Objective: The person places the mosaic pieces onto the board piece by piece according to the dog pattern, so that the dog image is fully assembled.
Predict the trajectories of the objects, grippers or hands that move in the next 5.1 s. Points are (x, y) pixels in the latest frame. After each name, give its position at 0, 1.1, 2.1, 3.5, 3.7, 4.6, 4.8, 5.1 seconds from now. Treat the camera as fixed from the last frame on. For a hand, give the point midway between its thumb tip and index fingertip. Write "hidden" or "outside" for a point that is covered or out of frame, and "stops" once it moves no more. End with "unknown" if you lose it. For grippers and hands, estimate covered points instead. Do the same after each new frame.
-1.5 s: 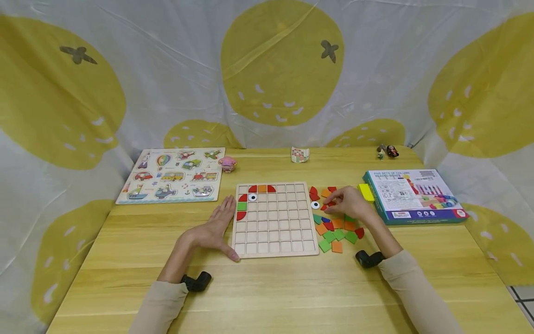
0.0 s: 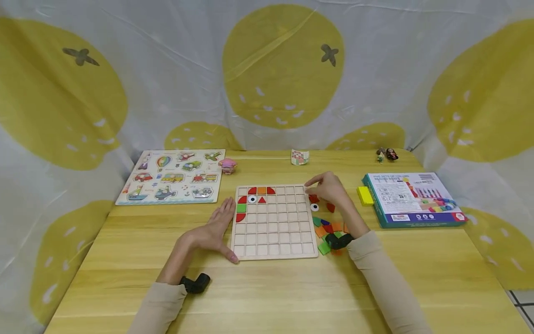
white eye tile: (315, 207) (315, 206) (276, 197) stops
right hand: (299, 190) (309, 208) (274, 200) (265, 200) (265, 200) (288, 191) (319, 191) (327, 193)

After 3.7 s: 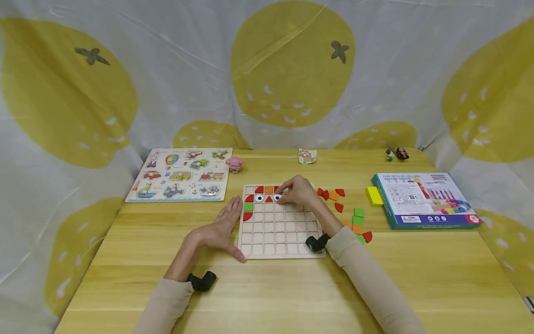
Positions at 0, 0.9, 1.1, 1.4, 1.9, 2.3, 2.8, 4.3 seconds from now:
red quarter-circle tile: (340, 192) (340, 192) (340, 192) (340, 191) (342, 198) (337, 199) (308, 195) (259, 208)
right hand: (271, 199) (295, 190) (327, 191) (335, 193) (338, 195) (335, 199) (305, 198) (307, 196)

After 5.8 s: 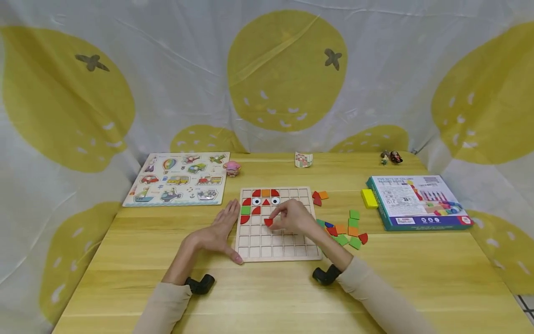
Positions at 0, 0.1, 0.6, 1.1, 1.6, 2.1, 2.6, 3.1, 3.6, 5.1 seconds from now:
red quarter-circle tile: (269, 222) (258, 222) stops
red quarter-circle tile: (315, 195) (315, 195) (315, 195) (315, 195) (315, 195) (315, 194) (312, 186) (307, 184) (275, 209) (275, 210)
right hand: (266, 224) (256, 225) (251, 220) (260, 216) (311, 191) (309, 195) (307, 189) (299, 188) (269, 211) (314, 206)

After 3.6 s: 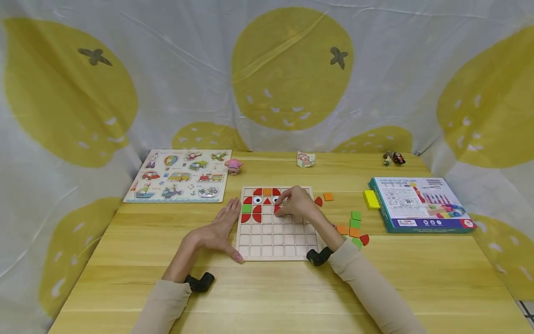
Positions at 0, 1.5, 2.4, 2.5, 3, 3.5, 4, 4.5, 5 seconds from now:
red quarter-circle tile: (319, 201) (322, 204) (278, 217) stops
orange square tile: (329, 197) (329, 197) (329, 197) (329, 197) (329, 197) (329, 197) (324, 196) (269, 217) (268, 218)
right hand: (271, 211) (316, 206) (272, 220) (272, 220) (280, 212) (325, 197) (320, 198) (268, 219) (263, 220)

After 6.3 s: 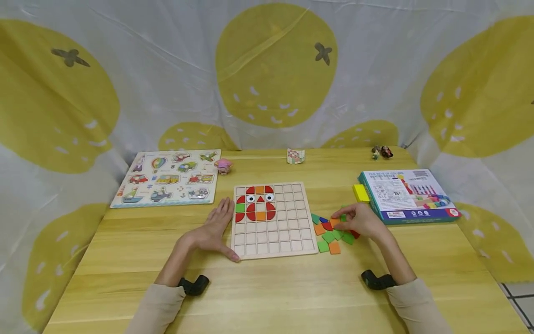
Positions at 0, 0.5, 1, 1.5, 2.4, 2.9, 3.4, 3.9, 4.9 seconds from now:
green square tile: (346, 210) (346, 210) (328, 207) (289, 218) (261, 226) stops
green square tile: (345, 219) (345, 219) (345, 219) (345, 219) (345, 219) (345, 219) (345, 219) (341, 216) (264, 237)
right hand: (330, 223) (342, 213) (326, 209) (287, 220) (256, 228) (325, 219) (335, 218) (339, 218) (262, 239)

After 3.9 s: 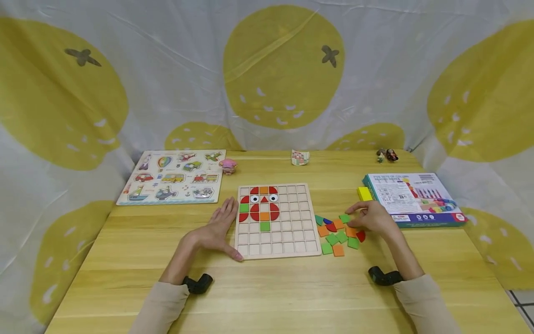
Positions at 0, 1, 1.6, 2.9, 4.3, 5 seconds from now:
green square tile: (345, 218) (267, 237) stops
green square tile: (332, 239) (332, 239) (332, 239) (334, 240) (266, 248) (266, 249)
right hand: (343, 220) (265, 239) (260, 240) (329, 240) (263, 252) (302, 230)

